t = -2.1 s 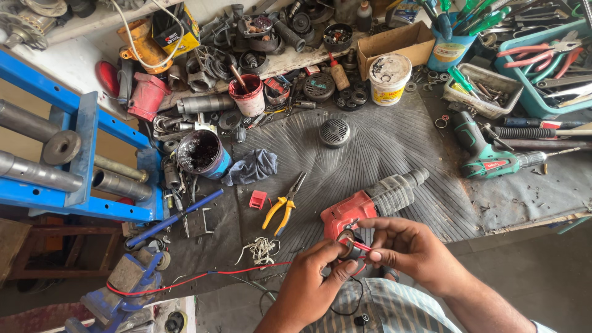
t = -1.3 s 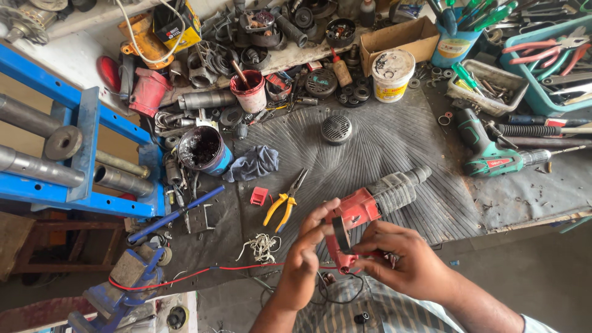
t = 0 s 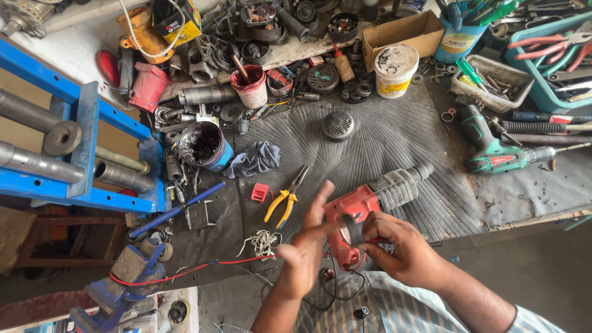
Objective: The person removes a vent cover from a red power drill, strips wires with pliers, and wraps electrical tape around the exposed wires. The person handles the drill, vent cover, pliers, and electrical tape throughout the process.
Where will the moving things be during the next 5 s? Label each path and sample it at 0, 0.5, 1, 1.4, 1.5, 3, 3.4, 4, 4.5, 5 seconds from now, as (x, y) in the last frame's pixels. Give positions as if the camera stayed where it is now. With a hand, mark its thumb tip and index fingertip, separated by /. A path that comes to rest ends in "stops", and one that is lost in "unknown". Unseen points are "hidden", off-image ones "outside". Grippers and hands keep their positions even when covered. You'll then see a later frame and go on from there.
black electrical tape roll: (350, 230) (355, 246) (355, 232) (350, 218) (351, 219) (352, 255) (349, 260) (335, 253) (288, 248) (301, 277)
red wire: (368, 243) (372, 230) (373, 231) (367, 236) (367, 234) (362, 247) (356, 240) (382, 227) (393, 219) (394, 215)
black wire: (328, 305) (328, 305) (328, 305) (328, 305) (328, 305) (328, 305) (328, 305) (328, 305) (328, 305) (322, 276)
left hand: (284, 252)/(347, 230) (320, 273)/(356, 254) (316, 256)/(348, 231) (309, 246)/(345, 215) (321, 251)/(346, 219) (362, 262)/(353, 241) (352, 264)/(346, 252) (351, 256)/(358, 247) (304, 247)/(303, 242) (324, 292)/(315, 314)
right hand: (364, 250)/(369, 245) (369, 233)/(372, 229) (373, 235)/(375, 233) (367, 240)/(374, 239) (369, 238)/(375, 236) (361, 251)/(362, 243) (357, 240)/(351, 238) (370, 193)/(358, 189) (398, 191)/(392, 183) (413, 185)/(411, 177)

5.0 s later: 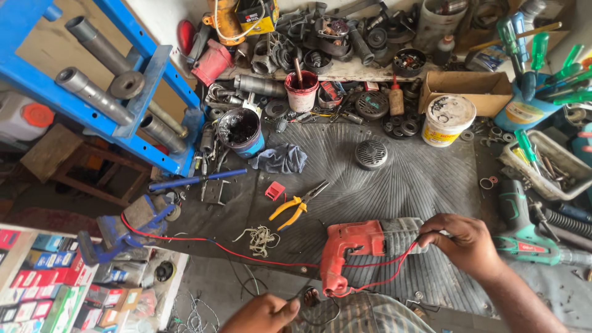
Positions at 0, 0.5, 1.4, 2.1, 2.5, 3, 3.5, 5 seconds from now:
black electrical tape roll: (281, 284) (284, 308) (253, 272) (294, 297) (301, 276) (316, 265) (312, 272) hidden
red wire: (393, 261) (260, 274) stops
black wire: (302, 292) (308, 289) (269, 254) (332, 288) (341, 274) (348, 274) (347, 276) (362, 295)
left hand: (298, 307)/(282, 325) (296, 292)/(300, 290) (271, 268)/(274, 266) (321, 298)/(320, 288) (331, 286)/(326, 266) (335, 265)/(338, 266) (336, 278)/(341, 275) (360, 306)/(357, 295)
right hand: (422, 239)/(423, 230) (442, 233)/(437, 211) (305, 228)/(314, 216) (350, 277)/(337, 267) (346, 287)/(344, 274) (349, 289)/(357, 284) (349, 287)/(357, 281) (379, 314)/(372, 288)

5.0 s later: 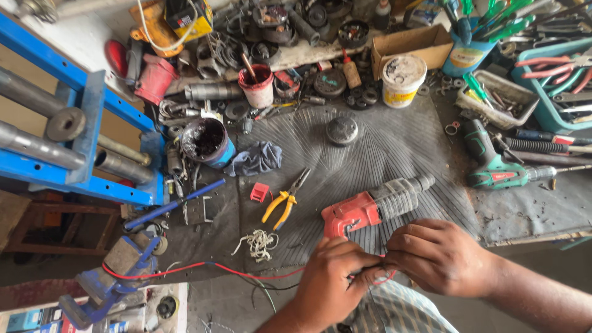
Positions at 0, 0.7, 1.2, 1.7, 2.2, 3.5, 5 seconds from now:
black wire: (381, 264) (383, 268) (381, 274) (382, 274) (389, 277) (389, 280) (378, 223)
left hand: (382, 274)/(376, 265) (386, 274)/(374, 269) (367, 269)/(374, 271) (367, 271)/(373, 270) (375, 276)/(380, 277) (375, 277)/(381, 277) (365, 225)/(338, 189)
right hand: (401, 276)/(389, 254) (406, 275)/(400, 241) (390, 276)/(387, 282) (405, 290)/(391, 269) (399, 282)/(390, 275) (403, 267)/(395, 277) (378, 228)/(369, 228)

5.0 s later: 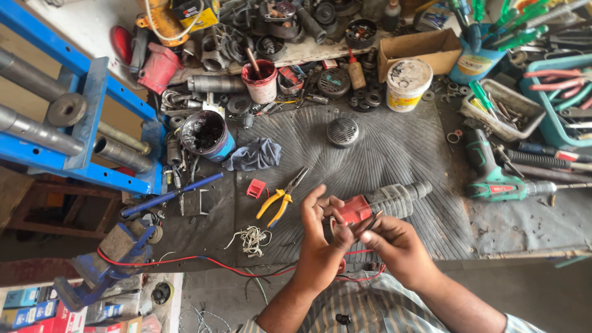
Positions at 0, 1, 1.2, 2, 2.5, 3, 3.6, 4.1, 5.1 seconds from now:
black electrical tape roll: (333, 227) (304, 231) (302, 237) (308, 245) (303, 244) (307, 250) (304, 255) (314, 266) (313, 275)
black wire: (365, 231) (336, 226) (333, 234) (331, 253) (329, 258) (329, 254) (321, 277) (329, 251) (335, 252)
left hand: (351, 233)/(328, 195) (310, 252)/(300, 226) (297, 255)/(298, 234) (311, 267)/(303, 251) (308, 268)/(301, 251) (315, 276)/(304, 258) (269, 284)/(309, 248) (315, 289)/(312, 273) (278, 308)/(318, 267)
right hand: (366, 236)/(357, 235) (326, 236)/(323, 235) (325, 244)/(322, 232) (336, 259)/(332, 238) (337, 260)/(342, 256) (333, 258)/(327, 252) (323, 284)/(326, 276) (334, 258)/(332, 247) (336, 258)/(335, 251)

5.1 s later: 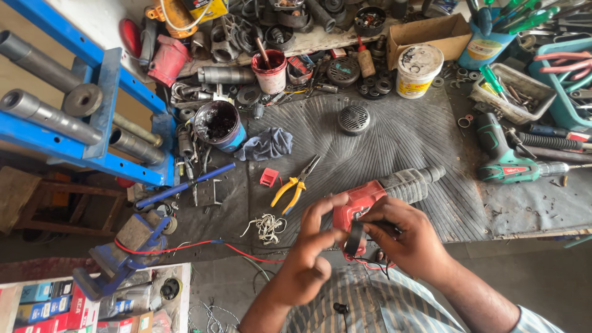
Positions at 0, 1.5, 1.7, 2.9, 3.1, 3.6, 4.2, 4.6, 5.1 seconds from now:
black electrical tape roll: (354, 239) (360, 223) (362, 230) (361, 229) (362, 245) (351, 217) (336, 182) (327, 161) (343, 185)
black wire: (365, 224) (374, 220) (373, 216) (377, 232) (374, 244) (368, 241) (371, 205) (360, 185) (372, 184)
left hand: (326, 267)/(355, 234) (346, 258)/(352, 232) (353, 271)/(356, 241) (379, 251)/(363, 204) (378, 263)/(368, 237) (362, 271)/(355, 257) (348, 193)/(344, 207) (329, 145)/(336, 129) (370, 172)/(369, 160)
right hand: (367, 230)/(366, 223) (375, 223)/(376, 218) (372, 219)/(374, 211) (376, 237)/(373, 219) (381, 249)/(377, 241) (380, 259)/(380, 243) (391, 205)/(398, 214) (377, 150)/(347, 156) (370, 178)/(371, 178)

